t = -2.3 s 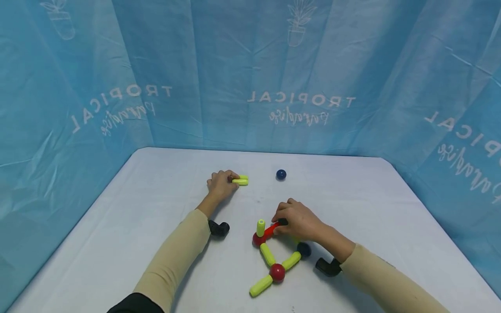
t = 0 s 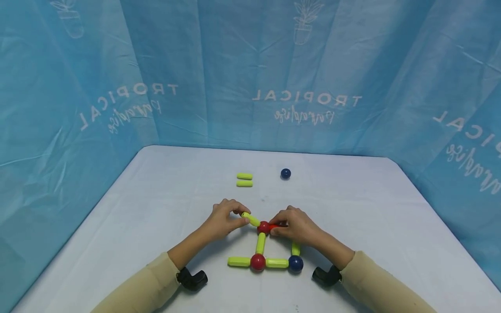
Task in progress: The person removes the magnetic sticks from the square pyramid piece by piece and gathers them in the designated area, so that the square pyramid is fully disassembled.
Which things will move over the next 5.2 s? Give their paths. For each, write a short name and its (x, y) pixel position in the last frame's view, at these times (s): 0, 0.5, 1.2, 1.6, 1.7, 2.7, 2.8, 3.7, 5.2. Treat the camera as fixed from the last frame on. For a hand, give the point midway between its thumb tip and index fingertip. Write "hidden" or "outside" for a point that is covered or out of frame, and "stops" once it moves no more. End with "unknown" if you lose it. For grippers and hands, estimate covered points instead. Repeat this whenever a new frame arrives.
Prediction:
magnetic stick and ball assembly: (286, 252) (286, 253) (287, 253) (288, 253) (288, 252) (287, 253) (279, 260) (288, 238) (290, 235)
yellow-green magnetic stick: (251, 219) (249, 225) (237, 216) (238, 198) (241, 196) (245, 185) stops
yellow-green magnetic stick: (240, 261) (240, 261) (240, 261) (240, 261) (240, 261) (240, 261) (240, 261) (249, 255) (236, 237)
yellow-green magnetic stick: (261, 243) (261, 243) (261, 243) (261, 243) (261, 243) (261, 243) (261, 243) (269, 235) (272, 232)
red magnetic ball: (258, 262) (258, 262) (258, 262) (258, 262) (258, 262) (258, 262) (258, 262) (267, 255) (269, 251)
red magnetic ball: (264, 228) (264, 228) (265, 227) (265, 227) (265, 227) (266, 227) (266, 227) (271, 222) (275, 219)
red magnetic stick: (276, 228) (275, 226) (277, 225) (277, 225) (277, 224) (281, 227) (282, 227) (287, 222) (290, 220)
left hand: (245, 217) (240, 224) (234, 217) (232, 195) (235, 193) (238, 184) (239, 184) (241, 205) (233, 237)
right hand: (264, 229) (258, 225) (258, 226) (259, 226) (259, 226) (262, 228) (260, 239) (258, 254) (261, 250)

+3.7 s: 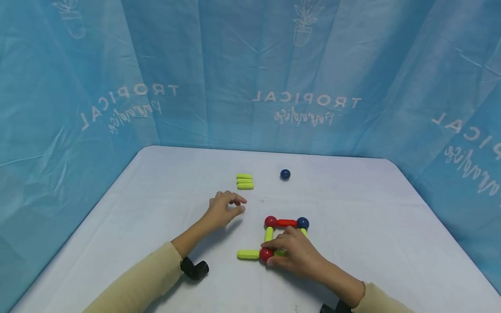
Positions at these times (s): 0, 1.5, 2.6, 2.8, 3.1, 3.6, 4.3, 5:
yellow-green magnetic stick: (248, 255) (235, 237) (245, 189) (244, 187) stops
left hand: (240, 205) (233, 238) (240, 189) (239, 187) (238, 184) (238, 184) (241, 187) (264, 249)
right hand: (258, 254) (261, 250) (260, 250) (259, 249) (258, 250) (267, 246) (272, 251) (272, 252)

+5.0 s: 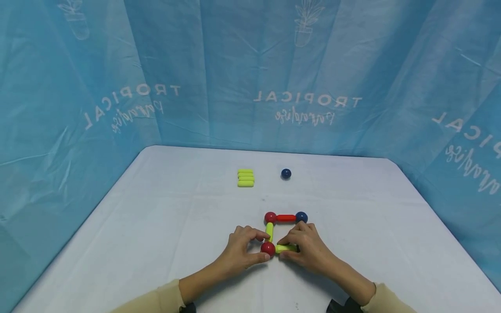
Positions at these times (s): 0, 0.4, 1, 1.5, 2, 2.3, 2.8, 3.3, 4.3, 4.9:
magnetic stick and ball assembly: (286, 235) (286, 235) (286, 235) (286, 235) (289, 235) (291, 233) (303, 230) (306, 230) (322, 238) (324, 240)
yellow-green magnetic stick: (269, 232) (269, 232) (269, 232) (269, 232) (268, 232) (264, 227) (257, 221) (259, 220) (276, 222) (278, 224)
red magnetic ball: (268, 250) (269, 249) (269, 249) (268, 250) (262, 248) (253, 240) (242, 224) (242, 221) (262, 224) (262, 223)
red magnetic ball: (270, 218) (270, 218) (270, 218) (270, 218) (273, 219) (272, 217) (272, 219) (274, 217) (289, 221) (292, 223)
left hand: (265, 247) (267, 248) (269, 249) (269, 250) (263, 248) (251, 239) (239, 224) (243, 219) (261, 223) (262, 223)
right hand: (273, 250) (278, 249) (279, 250) (279, 250) (282, 249) (283, 250) (290, 257) (291, 251) (271, 222) (273, 225)

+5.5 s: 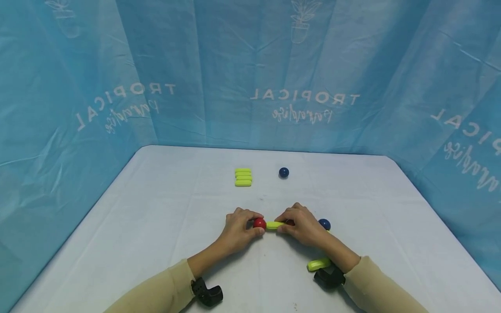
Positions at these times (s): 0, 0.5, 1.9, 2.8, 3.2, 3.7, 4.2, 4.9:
yellow-green magnetic stick: (275, 225) (279, 224) (278, 225) (280, 226) (280, 226) (279, 225) (279, 225) (231, 187)
red magnetic ball: (260, 224) (246, 201) (264, 173) stops
left hand: (258, 224) (246, 199) (260, 172) (259, 171) (260, 178) (272, 224) (275, 225) (227, 187)
right hand: (271, 225) (275, 223) (275, 222) (289, 225) stops

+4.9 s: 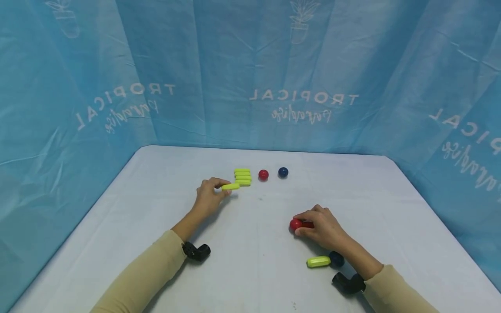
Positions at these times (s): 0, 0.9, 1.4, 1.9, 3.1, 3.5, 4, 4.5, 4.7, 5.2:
magnetic stick and ball assembly: (325, 247) (327, 248) (327, 247) (331, 244) (311, 250) stops
yellow-green magnetic stick: (230, 187) (216, 173) stops
red magnetic ball: (296, 225) (296, 226) (296, 225) (296, 226) (273, 233) (269, 234) (268, 232) (274, 193) (275, 183) (276, 180)
red magnetic stick: (308, 224) (308, 225) (308, 225) (312, 225) (290, 232) stops
left hand: (226, 187) (211, 172) (211, 172) (210, 173) (262, 225) (269, 234) (266, 233) (270, 192) (272, 182) (272, 178)
right hand: (289, 225) (290, 225) (290, 223) (309, 225) (285, 232) stops

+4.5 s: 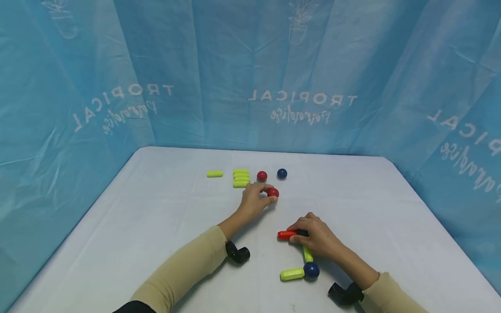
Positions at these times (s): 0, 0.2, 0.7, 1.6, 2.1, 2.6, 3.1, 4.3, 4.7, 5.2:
magnetic stick and ball assembly: (308, 255) (308, 254) (308, 255) (320, 255) (319, 254) (309, 256) (307, 255) (308, 256) (305, 254) (305, 253)
red magnetic ball: (272, 194) (274, 184) (275, 181) (275, 181) (270, 183) stops
red magnetic stick: (287, 235) (287, 235) (287, 235) (294, 240) (288, 234) (275, 238) (273, 239) (221, 187) (215, 177) (214, 178)
left hand: (269, 193) (270, 183) (271, 179) (271, 179) (273, 190) (267, 239) (266, 238) (214, 188) (208, 178) (207, 178)
right hand: (282, 235) (283, 234) (283, 234) (297, 231) (293, 233) (282, 237) (281, 239) (282, 236) (279, 237) (286, 240)

